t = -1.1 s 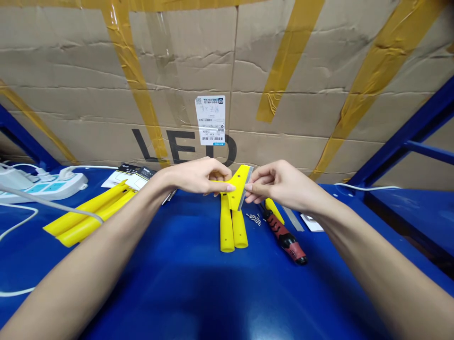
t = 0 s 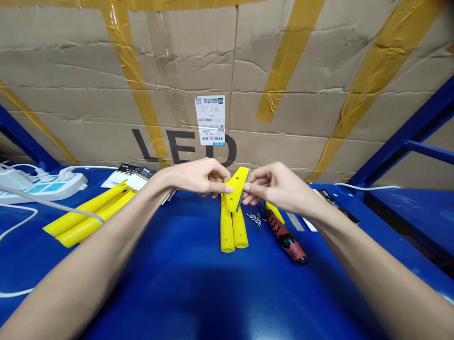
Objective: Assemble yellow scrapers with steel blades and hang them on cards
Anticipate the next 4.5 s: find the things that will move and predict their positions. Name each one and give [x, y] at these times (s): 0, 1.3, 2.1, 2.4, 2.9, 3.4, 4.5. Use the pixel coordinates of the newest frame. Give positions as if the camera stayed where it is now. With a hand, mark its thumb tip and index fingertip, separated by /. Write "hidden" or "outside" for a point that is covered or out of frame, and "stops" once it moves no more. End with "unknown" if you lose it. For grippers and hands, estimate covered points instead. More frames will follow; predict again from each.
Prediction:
yellow scraper with steel blade: [232, 188] [235, 185] [227, 179] [230, 176] [231, 178] [227, 197] [226, 201]
left hand: [236, 194]/[218, 193] [238, 189]/[219, 189] [233, 185]/[222, 185] [231, 179]/[227, 179] [237, 182]/[229, 183] [228, 200]/[212, 201] [227, 207]/[211, 207]
right hand: [240, 188]/[242, 195] [240, 183]/[249, 192] [246, 183]/[245, 189] [257, 182]/[250, 189] [259, 192]/[258, 196] [267, 211]/[257, 213] [259, 208]/[256, 207]

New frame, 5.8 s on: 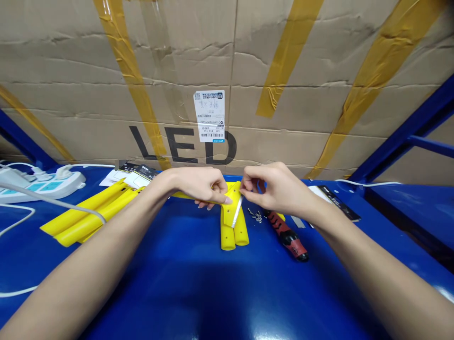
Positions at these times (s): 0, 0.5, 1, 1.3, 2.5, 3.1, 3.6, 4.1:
yellow scraper with steel blade: [227, 201] [225, 195] [227, 200] [228, 201] [226, 197] [216, 192] [234, 192] [241, 185]
left hand: [232, 208]/[214, 206] [231, 198]/[215, 202] [231, 205]/[213, 203] [231, 207]/[214, 205] [232, 200]/[218, 206] [231, 194]/[218, 201] [240, 197]/[226, 199] [221, 192]/[250, 190]
right hand: [248, 189]/[255, 191] [245, 190]/[240, 194] [266, 209]/[265, 209] [262, 211]/[262, 211] [240, 198]/[251, 201] [244, 207]/[243, 213] [239, 195]/[239, 193] [247, 193]/[251, 189]

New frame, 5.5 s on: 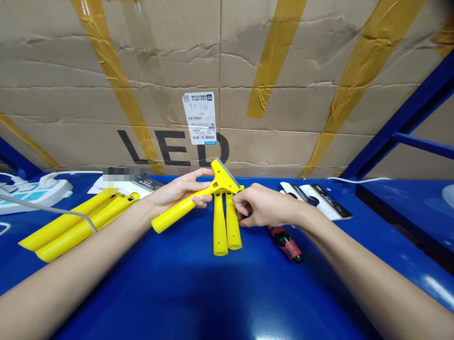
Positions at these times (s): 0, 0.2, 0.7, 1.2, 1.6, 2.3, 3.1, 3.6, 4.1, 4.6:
yellow scraper with steel blade: [201, 195] [198, 195] [199, 195] [200, 196] [202, 197] [202, 195] [202, 196] [209, 203] stops
small silver screw: hidden hidden [237, 195] [233, 189] [233, 189] [232, 186] [231, 187] [241, 195] [242, 199] [244, 198]
left hand: [213, 186]/[219, 174] [208, 188]/[216, 174] [208, 189]/[215, 175] [211, 188]/[218, 176] [214, 189]/[218, 177] [214, 186]/[215, 175] [212, 186]/[214, 174] [221, 194]/[226, 183] [224, 196]/[228, 186] [225, 196]/[227, 187]
right hand: [247, 222]/[251, 215] [248, 221]/[248, 218] [242, 194]/[237, 201] [235, 188]/[232, 190] [235, 190]/[237, 190] [245, 183]/[250, 180] [247, 210]/[240, 214] [239, 186]/[236, 187] [234, 183]/[232, 185] [231, 185]/[241, 172]

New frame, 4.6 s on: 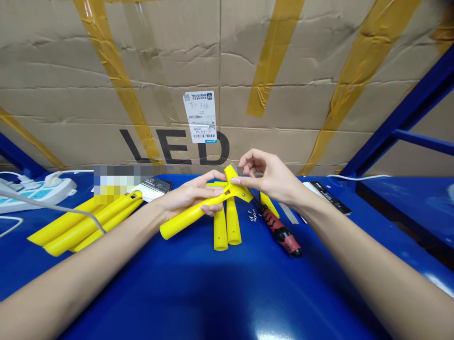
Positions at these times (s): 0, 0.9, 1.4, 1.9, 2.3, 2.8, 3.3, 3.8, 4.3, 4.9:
yellow scraper with steel blade: [211, 200] [212, 201] [211, 200] [213, 203] [207, 209] [201, 212] [200, 216] stops
red and black screwdriver: [278, 229] [278, 229] [278, 229] [284, 223] [301, 204] [296, 190] [284, 200] [286, 201] [284, 199] [283, 199]
small silver screw: [243, 194] [243, 193] [241, 190] [244, 190] [236, 191] [227, 191] stops
small silver screw: [231, 179] [231, 179] [229, 178] [230, 178] [220, 181] [209, 182] stops
left hand: [225, 192]/[227, 183] [228, 192]/[229, 182] [226, 191]/[227, 180] [225, 193]/[228, 180] [217, 197]/[218, 182] [208, 200]/[208, 187] [210, 200]/[209, 189] stops
right hand: [230, 181]/[240, 169] [229, 181]/[235, 173] [264, 213]/[283, 210] [279, 224]/[292, 221] [294, 202]/[316, 205] [301, 184]/[289, 179] [287, 203]/[284, 195] [291, 202]/[292, 195] [288, 201]/[289, 194] [288, 200]/[286, 193]

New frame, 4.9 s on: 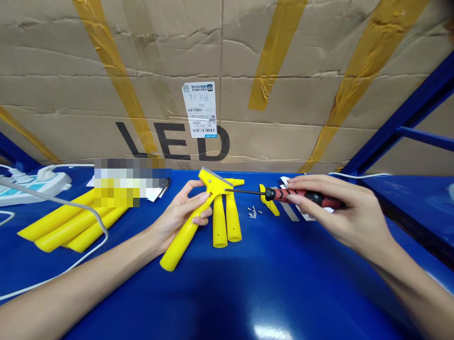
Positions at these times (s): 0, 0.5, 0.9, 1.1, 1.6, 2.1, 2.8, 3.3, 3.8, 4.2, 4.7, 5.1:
yellow scraper with steel blade: [198, 213] [201, 221] [201, 220] [199, 218] [204, 220] stops
red and black screwdriver: [285, 195] [283, 195] [279, 195] [278, 190] [282, 189] stops
small silver screw: [209, 181] [213, 185] [212, 183] [210, 182] [215, 182] [217, 183] [215, 181] [218, 184] [214, 182] stops
left hand: [210, 196]/[206, 186] [217, 201]/[207, 191] [218, 198]/[206, 188] [219, 198]/[206, 187] [225, 199]/[212, 188] [225, 198]/[213, 189] [222, 196]/[212, 186] [226, 199]/[212, 192] [224, 195]/[210, 188] stops
right hand: [290, 196]/[288, 190] [304, 175]/[300, 185] [300, 176]/[297, 185] [298, 188]/[298, 177] [303, 177]/[295, 174] [309, 171]/[294, 181] [301, 180]/[294, 180] [311, 171]/[298, 181] [300, 185]/[294, 173] [299, 185]/[291, 177] [297, 191]/[291, 181] [294, 194]/[288, 188]

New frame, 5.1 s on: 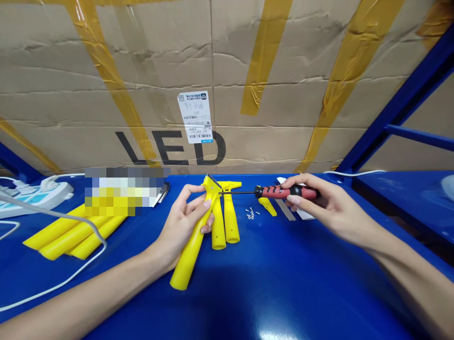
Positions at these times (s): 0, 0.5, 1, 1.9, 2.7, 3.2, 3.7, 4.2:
red and black screwdriver: [274, 192] [276, 194] [282, 189] [277, 188] stops
small silver screw: [211, 186] [212, 187] [205, 177] [212, 185] stops
left hand: [217, 199]/[206, 194] [216, 201]/[207, 196] [209, 192]/[200, 184] [218, 199]/[208, 193] [216, 197]/[204, 192] [218, 199]/[208, 193] [221, 200]/[208, 193] [216, 198]/[205, 191]
right hand: [286, 194]/[281, 188] [280, 196]/[283, 190] [291, 182]/[294, 184] [289, 188]/[292, 183] [303, 179]/[298, 176] [303, 173]/[288, 176] [300, 181]/[284, 176] [299, 192]/[294, 179]

